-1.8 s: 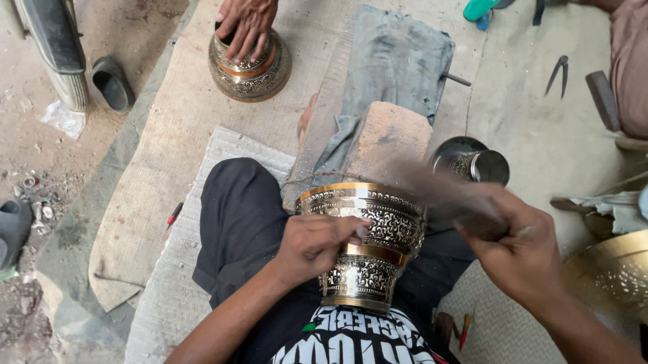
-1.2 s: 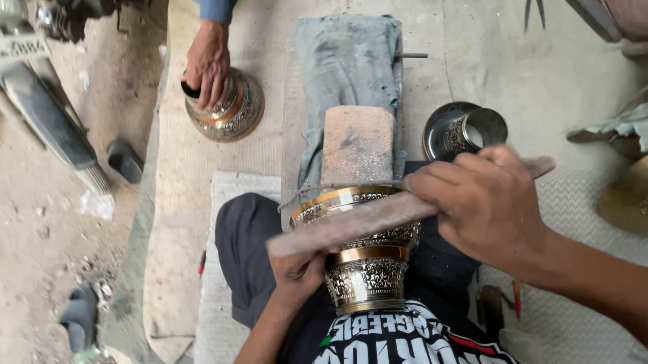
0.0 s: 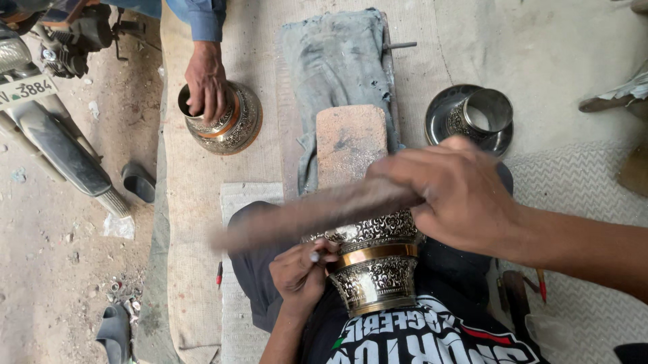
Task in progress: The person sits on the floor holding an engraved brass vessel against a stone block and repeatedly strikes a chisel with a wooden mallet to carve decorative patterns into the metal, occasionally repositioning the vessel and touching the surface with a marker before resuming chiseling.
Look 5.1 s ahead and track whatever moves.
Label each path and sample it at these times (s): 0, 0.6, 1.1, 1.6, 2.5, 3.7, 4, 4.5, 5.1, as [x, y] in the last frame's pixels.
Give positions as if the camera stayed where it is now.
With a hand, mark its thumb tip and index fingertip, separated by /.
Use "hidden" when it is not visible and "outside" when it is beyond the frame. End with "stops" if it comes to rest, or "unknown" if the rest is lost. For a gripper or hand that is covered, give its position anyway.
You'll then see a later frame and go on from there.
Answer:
wooden mallet stick: [349, 205] [388, 201] [359, 205] [318, 199] [310, 215] [372, 211] [343, 213] [316, 221] [399, 159]
small metal chisel with red band: [316, 257] [312, 257] [310, 257] [311, 261] [304, 265] [305, 264] [305, 264] [307, 267] [271, 243]
left hand: [320, 251]/[330, 244] [314, 257]/[316, 241] [321, 256]/[320, 246] [317, 259]/[318, 246] [318, 259]/[309, 253] [315, 265]/[323, 256] [319, 258]/[317, 256] [320, 260]/[320, 258] [288, 245]/[265, 227]
right hand: [404, 193]/[377, 180] [406, 193]/[367, 181] [398, 194]/[362, 180] [391, 201]/[357, 180] [388, 199]/[352, 180] [386, 200]/[347, 189] [392, 197]/[354, 184] [384, 197]/[349, 186] [430, 199]/[433, 173]

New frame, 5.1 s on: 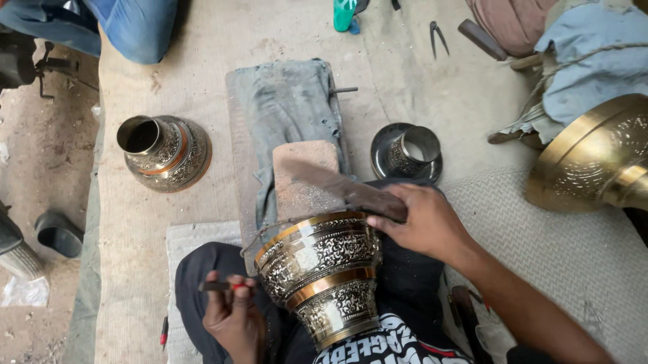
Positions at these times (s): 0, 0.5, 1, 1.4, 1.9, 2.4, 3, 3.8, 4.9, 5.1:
wooden mallet stick: [349, 190] [356, 205] [400, 210] [380, 202] [386, 227] [387, 228] [409, 233] [433, 250] [419, 247] [477, 221]
small metal chisel with red band: [225, 286] [219, 258] [211, 246] [220, 247] [209, 223] [227, 208] [359, 247] [370, 266] stops
left hand: [243, 286]/[217, 269] [229, 255]/[203, 239] [227, 249]/[200, 231] [230, 246]/[204, 230] [225, 222]/[199, 201] [241, 209]/[219, 189] [361, 267]/[369, 242] [328, 286]/[374, 254] [334, 289]/[372, 259] [333, 289]/[371, 256]
right hand: [380, 225]/[380, 201] [369, 242]/[376, 241] [389, 218]/[383, 228] [367, 212]/[372, 226] [374, 232]/[366, 239] [373, 232]/[368, 244] [390, 272]/[396, 250] [426, 285]/[432, 268] [441, 275]/[439, 248] [441, 268]/[440, 249]

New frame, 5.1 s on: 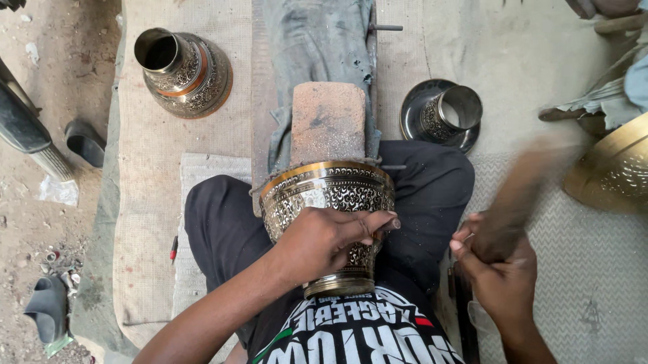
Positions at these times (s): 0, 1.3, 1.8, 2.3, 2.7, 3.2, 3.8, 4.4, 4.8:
wooden mallet stick: [514, 202] [451, 195] [421, 209] [460, 182] [416, 201] [405, 185] [376, 210] [393, 211] [363, 206]
small metal chisel with red band: [390, 224] [381, 224] [364, 226] [381, 221] [366, 231] [337, 231] [310, 238] [303, 238] [299, 237]
left hand: [343, 242]/[389, 218] [340, 241]/[378, 215] [340, 242]/[369, 227] [344, 239]/[368, 230] [333, 242]/[360, 228] [312, 244]/[339, 222] [301, 240]/[321, 228] [299, 238]/[312, 234] [304, 241]/[310, 226]
right hand: [460, 243]/[465, 223] [463, 229]/[456, 202] [459, 222]/[460, 196] [459, 218]/[456, 189] [456, 221]/[451, 191] [428, 222]/[423, 192] [417, 221]/[399, 190] [416, 217]/[396, 187] [415, 214]/[395, 188]

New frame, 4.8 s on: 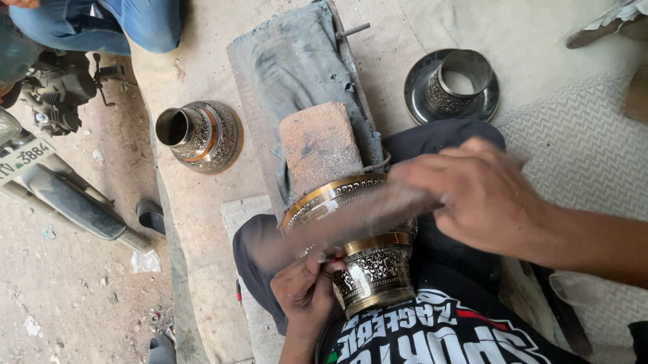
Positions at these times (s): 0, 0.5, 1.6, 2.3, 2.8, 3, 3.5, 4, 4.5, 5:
wooden mallet stick: [375, 211] [401, 204] [393, 210] [398, 204] [362, 218] [380, 209] [334, 233] [335, 256] [488, 187] [412, 225]
small metal chisel with red band: [324, 258] hidden hidden hidden hidden [326, 281] [323, 283] [333, 255] [343, 223] [390, 219]
left hand: [333, 259]/[329, 246] [332, 260]/[336, 252] [332, 268]/[337, 254] [330, 273]/[330, 259] [331, 269]/[331, 258] [333, 274]/[331, 261] [336, 273]/[337, 272] [336, 283]/[326, 268] [348, 234]/[347, 203] [375, 246]/[398, 214]
right hand: [430, 204]/[400, 185] [425, 202]/[386, 180] [411, 197]/[387, 184] [414, 197]/[378, 187] [408, 200]/[366, 193] [409, 195]/[366, 188] [397, 208]/[355, 193] [410, 209]/[379, 207] [448, 226]/[467, 198] [441, 260]/[446, 227]

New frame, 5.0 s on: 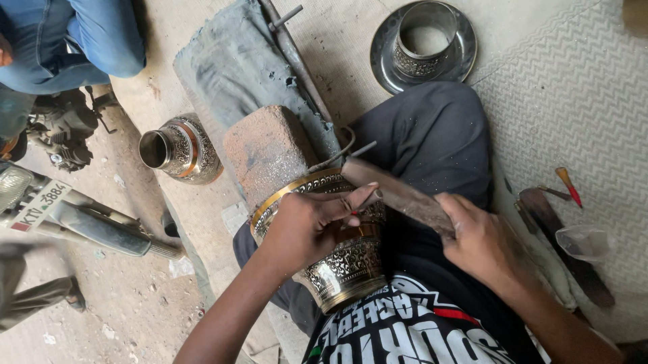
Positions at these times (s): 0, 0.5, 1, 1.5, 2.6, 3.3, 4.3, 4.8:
wooden mallet stick: [403, 199] [425, 204] [422, 176] [464, 147] [416, 184] [415, 184] [504, 85] [419, 164]
small metal chisel with red band: [364, 204] [350, 215] [361, 207] [363, 208] [353, 212] [357, 220] [362, 203] [350, 217]
left hand: [356, 234]/[370, 199] [354, 231]/[373, 193] [339, 230]/[365, 193] [347, 229]/[366, 198] [341, 238]/[355, 194] [345, 235]/[361, 208] [344, 234]/[355, 205] [343, 227]/[349, 195]
right hand: [438, 231]/[438, 196] [466, 214]/[465, 193] [451, 209]/[454, 187] [459, 204]/[457, 172] [465, 194]/[454, 168] [460, 178]/[452, 153] [449, 165]/[447, 138] [455, 161]/[432, 140]

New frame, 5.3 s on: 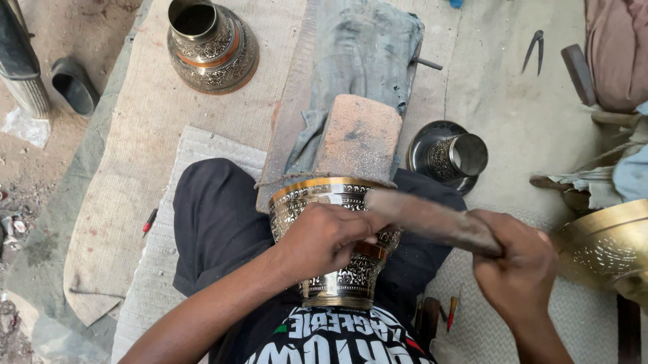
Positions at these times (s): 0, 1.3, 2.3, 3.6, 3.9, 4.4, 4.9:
wooden mallet stick: [433, 221] [436, 220] [500, 203] [437, 204] [495, 180] [460, 184] [403, 223]
small metal chisel with red band: [373, 238] hidden [391, 220] hidden [378, 228] [344, 233] hidden
left hand: [356, 239]/[384, 233] [355, 240]/[393, 219] [357, 236]/[389, 215] [353, 239]/[374, 220] [348, 238]/[375, 218] [321, 239]/[343, 226] [299, 232]/[313, 232]
right hand: [468, 236]/[472, 215] [477, 228]/[475, 205] [471, 215]/[478, 196] [471, 215]/[470, 188] [460, 214]/[462, 186] [456, 225]/[442, 190] [425, 223]/[415, 204]

